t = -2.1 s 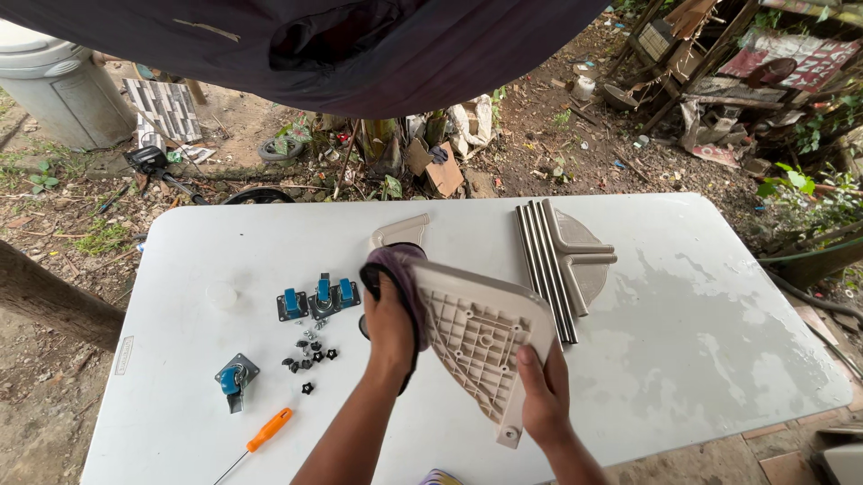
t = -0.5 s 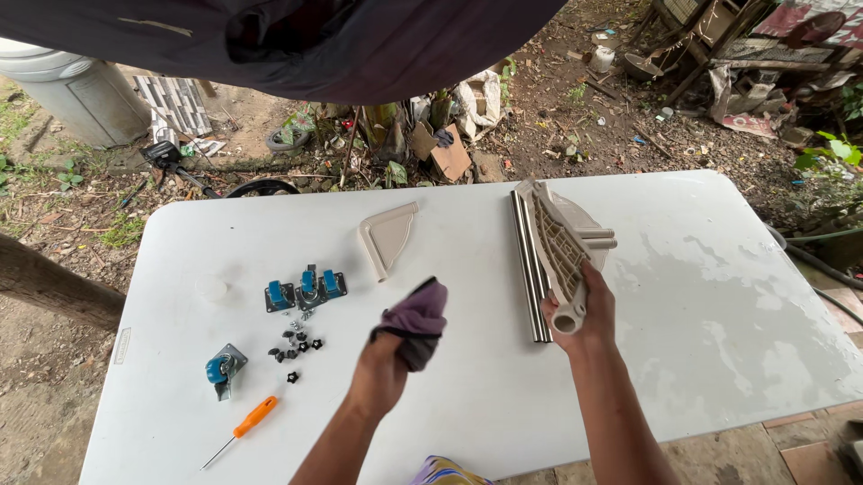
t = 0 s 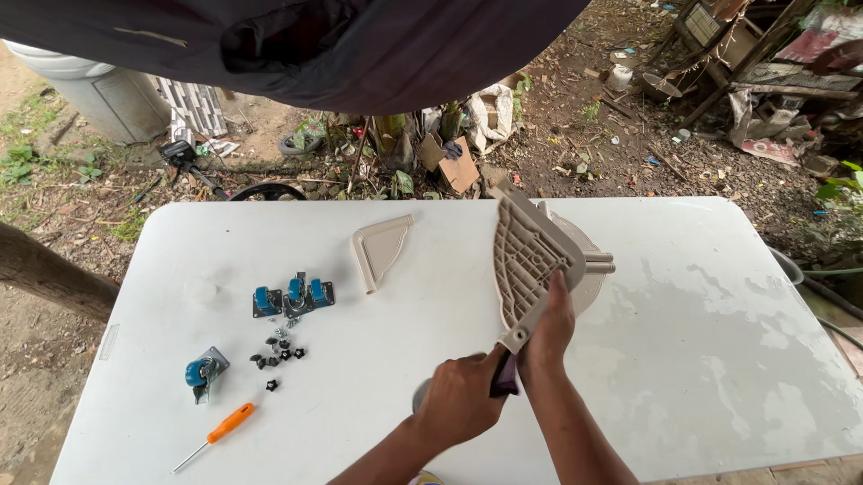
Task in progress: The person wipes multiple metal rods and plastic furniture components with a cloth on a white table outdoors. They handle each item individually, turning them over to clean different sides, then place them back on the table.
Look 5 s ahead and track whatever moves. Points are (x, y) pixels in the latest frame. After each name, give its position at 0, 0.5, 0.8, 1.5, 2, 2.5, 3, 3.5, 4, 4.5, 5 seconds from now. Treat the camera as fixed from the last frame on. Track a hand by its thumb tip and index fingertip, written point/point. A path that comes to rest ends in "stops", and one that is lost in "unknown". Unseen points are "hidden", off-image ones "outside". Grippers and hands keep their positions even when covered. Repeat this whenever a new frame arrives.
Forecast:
purple and gray cloth: (502, 375) (416, 355) (515, 380) (403, 336) (342, 316) (396, 340) (396, 347) (453, 363) (463, 349) (447, 322) (385, 441)
beige plastic corner bracket: (531, 259) (514, 245) (517, 222) (482, 325) (556, 252) (496, 234) (489, 228) (484, 222) (488, 219) (480, 228) (504, 217)
left hand: (500, 387)/(506, 345) (469, 362)/(479, 333) (512, 354)/(516, 333) (388, 339)/(409, 314) (342, 312)/(366, 292) (393, 326)/(410, 313) (397, 337)/(419, 311) (451, 372)/(458, 313) (445, 369)/(454, 308) (425, 347)/(453, 307) (395, 378)/(401, 326)
right hand: (560, 277)/(545, 271) (534, 251)/(531, 245) (549, 242)/(516, 233) (505, 311)/(498, 306) (551, 274)/(523, 277) (505, 260)/(492, 257) (507, 256)/(494, 251) (510, 244)/(507, 239) (507, 239)/(501, 245) (502, 245)/(499, 252) (519, 230)/(537, 230)

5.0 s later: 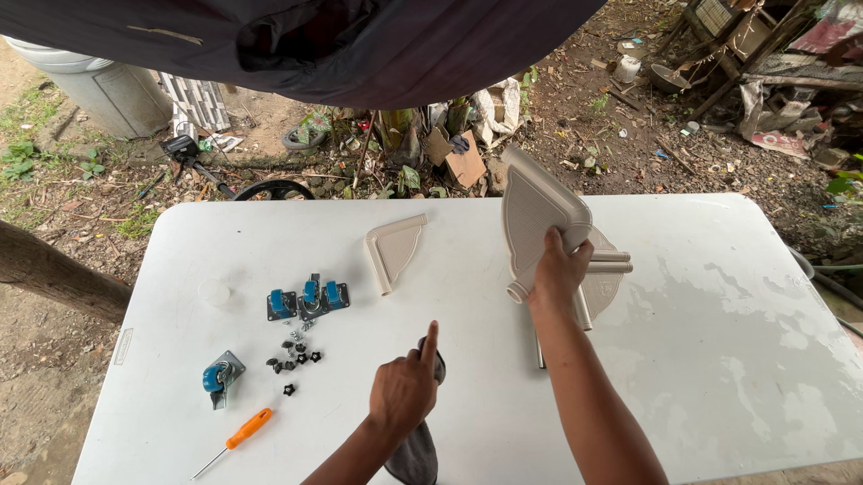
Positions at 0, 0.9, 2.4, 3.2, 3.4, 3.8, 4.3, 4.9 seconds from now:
purple and gray cloth: (415, 445) (364, 442) (357, 386) (422, 319) (455, 320) (469, 379) (442, 388) (459, 363)
beige plastic corner bracket: (539, 220) (491, 272) (486, 240) stops
beige plastic corner bracket: (395, 248) (395, 248) (417, 248) (481, 312) (500, 326) (494, 321) (552, 292) (491, 315)
left hand: (423, 381)/(428, 328) (362, 447)/(353, 426) (368, 417)/(370, 399) (423, 329)/(414, 289) (457, 327)/(436, 305) (477, 369)/(459, 341) (414, 349)/(448, 339) (463, 369)/(447, 340)
right hand: (551, 232)/(567, 231) (494, 285)/(500, 291) (423, 278)/(424, 274) (473, 360)/(475, 323) (536, 325)/(526, 301) (561, 325)/(554, 292) (630, 306)/(630, 276) (567, 337)/(575, 299)

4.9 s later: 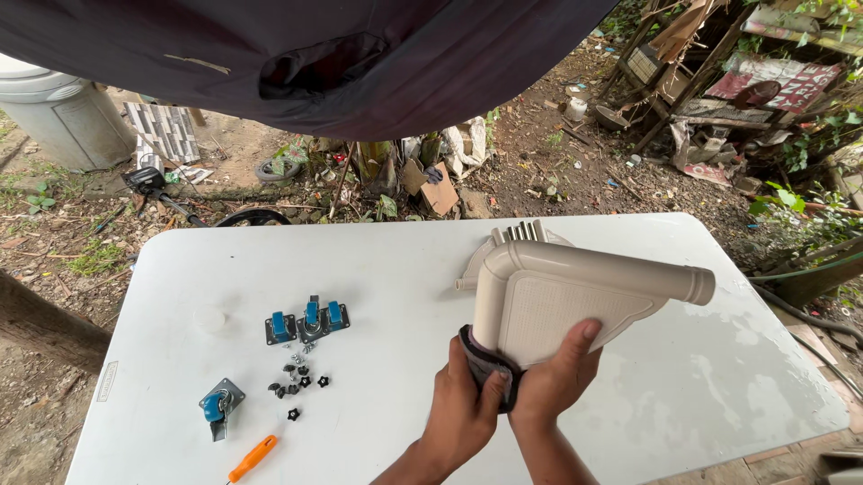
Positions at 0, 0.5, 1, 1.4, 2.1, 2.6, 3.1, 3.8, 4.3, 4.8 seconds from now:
purple and gray cloth: (491, 366) (467, 348) (489, 392) (461, 329) (439, 341) (442, 361) (476, 408) (437, 334) (442, 356) (515, 376)
beige plastic corner bracket: (560, 299) (555, 292) (533, 298) (489, 368) (461, 429) (483, 388) (500, 337) (484, 368) (527, 338) (574, 368)
left hand: (497, 371)/(477, 346) (503, 343)/(472, 323) (492, 383)/(486, 364) (467, 342)/(442, 304) (424, 324)/(449, 326) (452, 364)/(430, 349) (477, 403)/(487, 394) (436, 324)/(449, 326) (458, 370)/(457, 363) (540, 385)/(504, 358)
right hand: (600, 327)/(592, 299) (584, 322)/(572, 294) (573, 306)/(547, 286) (490, 351)/(483, 347) (472, 401)/(462, 406) (486, 365)/(494, 379) (531, 348)/(508, 337) (525, 342)/(521, 329) (572, 314)/(539, 302) (601, 377)/(583, 349)

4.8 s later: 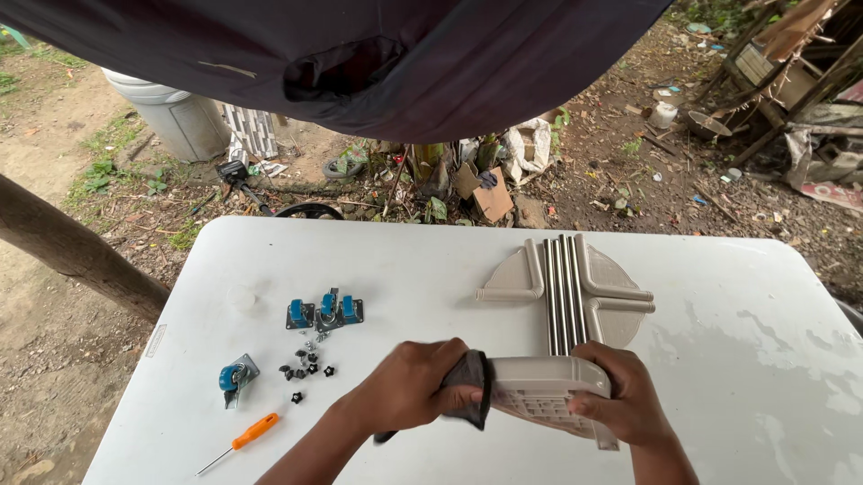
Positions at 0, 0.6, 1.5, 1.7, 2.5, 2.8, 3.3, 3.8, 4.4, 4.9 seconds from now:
purple and gray cloth: (465, 385) (445, 355) (470, 399) (481, 400) (536, 420) (437, 384) (473, 383) (476, 338) (493, 373) (464, 328)
beige plastic corner bracket: (542, 391) (515, 308) (547, 282) (542, 282) (566, 265) (545, 270) (546, 263) (550, 296) (534, 225) (520, 279)
left hand: (485, 400)/(462, 366) (497, 389)/(494, 346) (440, 382)/(474, 371) (493, 421)/(508, 384) (536, 439)/(547, 403) (497, 389)/(504, 363) (477, 373)/(481, 354) (472, 354)/(473, 356) (505, 381)/(507, 368) (450, 343)/(459, 331)
right hand: (574, 407)/(568, 373) (542, 333)/(512, 324) (567, 303)/(550, 298) (564, 302)/(549, 298) (575, 305)/(563, 290) (551, 298)/(548, 287) (517, 314)/(514, 286) (539, 290)/(535, 285) (539, 312)/(519, 275) (532, 289)/(529, 289)

